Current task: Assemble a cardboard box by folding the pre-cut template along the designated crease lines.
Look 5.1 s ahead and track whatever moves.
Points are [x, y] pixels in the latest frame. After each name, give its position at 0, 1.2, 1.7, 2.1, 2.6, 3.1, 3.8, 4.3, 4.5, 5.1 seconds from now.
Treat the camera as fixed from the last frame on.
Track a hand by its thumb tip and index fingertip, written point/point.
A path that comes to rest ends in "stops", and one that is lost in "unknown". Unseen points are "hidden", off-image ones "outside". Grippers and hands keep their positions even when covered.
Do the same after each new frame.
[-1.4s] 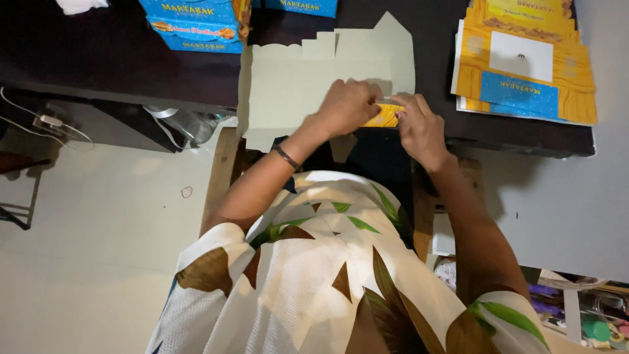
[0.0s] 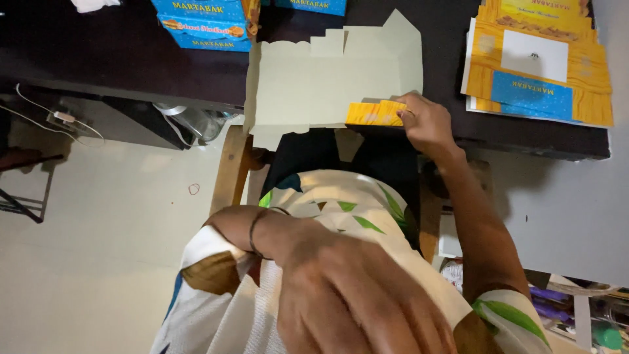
printed cardboard box template: [336, 79] [364, 73] [362, 86] [379, 105] [382, 88] [387, 76] [383, 64] [370, 53] stops
left hand: [376, 321]/[408, 324] [381, 129]/[383, 98] [376, 143]/[370, 139] [393, 158]/[377, 164] [359, 112]/[342, 119] [340, 77]/[329, 82] [364, 64]/[363, 51] [363, 116]/[358, 110] [359, 117]/[354, 114] [352, 102]/[342, 106]
right hand: [396, 111]/[391, 100] [401, 130]/[398, 107] [402, 116]/[417, 96] [467, 91]/[484, 77] [452, 115]/[447, 126] [453, 93]/[453, 106] [410, 103]/[395, 107] [403, 128]/[388, 108] [388, 135]/[378, 115] [376, 124]/[369, 121]

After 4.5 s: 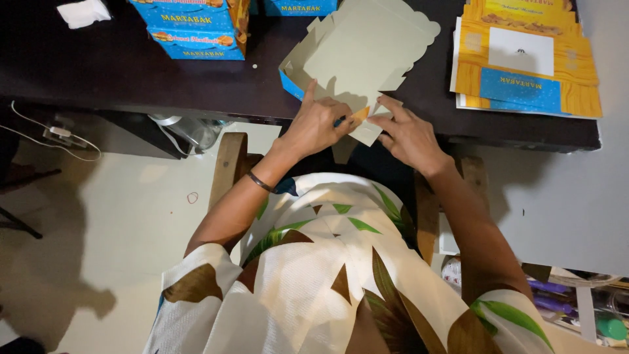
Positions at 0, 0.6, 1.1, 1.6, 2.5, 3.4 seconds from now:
left hand: [352, 122]/[347, 119] [345, 107]/[335, 112] [330, 107]/[324, 116] [319, 92]/[313, 106] [326, 101]/[320, 109] [324, 105]/[327, 107]
right hand: [382, 138]/[371, 119] [369, 128]/[362, 125] [354, 126]/[348, 125] [354, 112]/[341, 112] [346, 117]/[330, 116] [339, 115]/[328, 112]

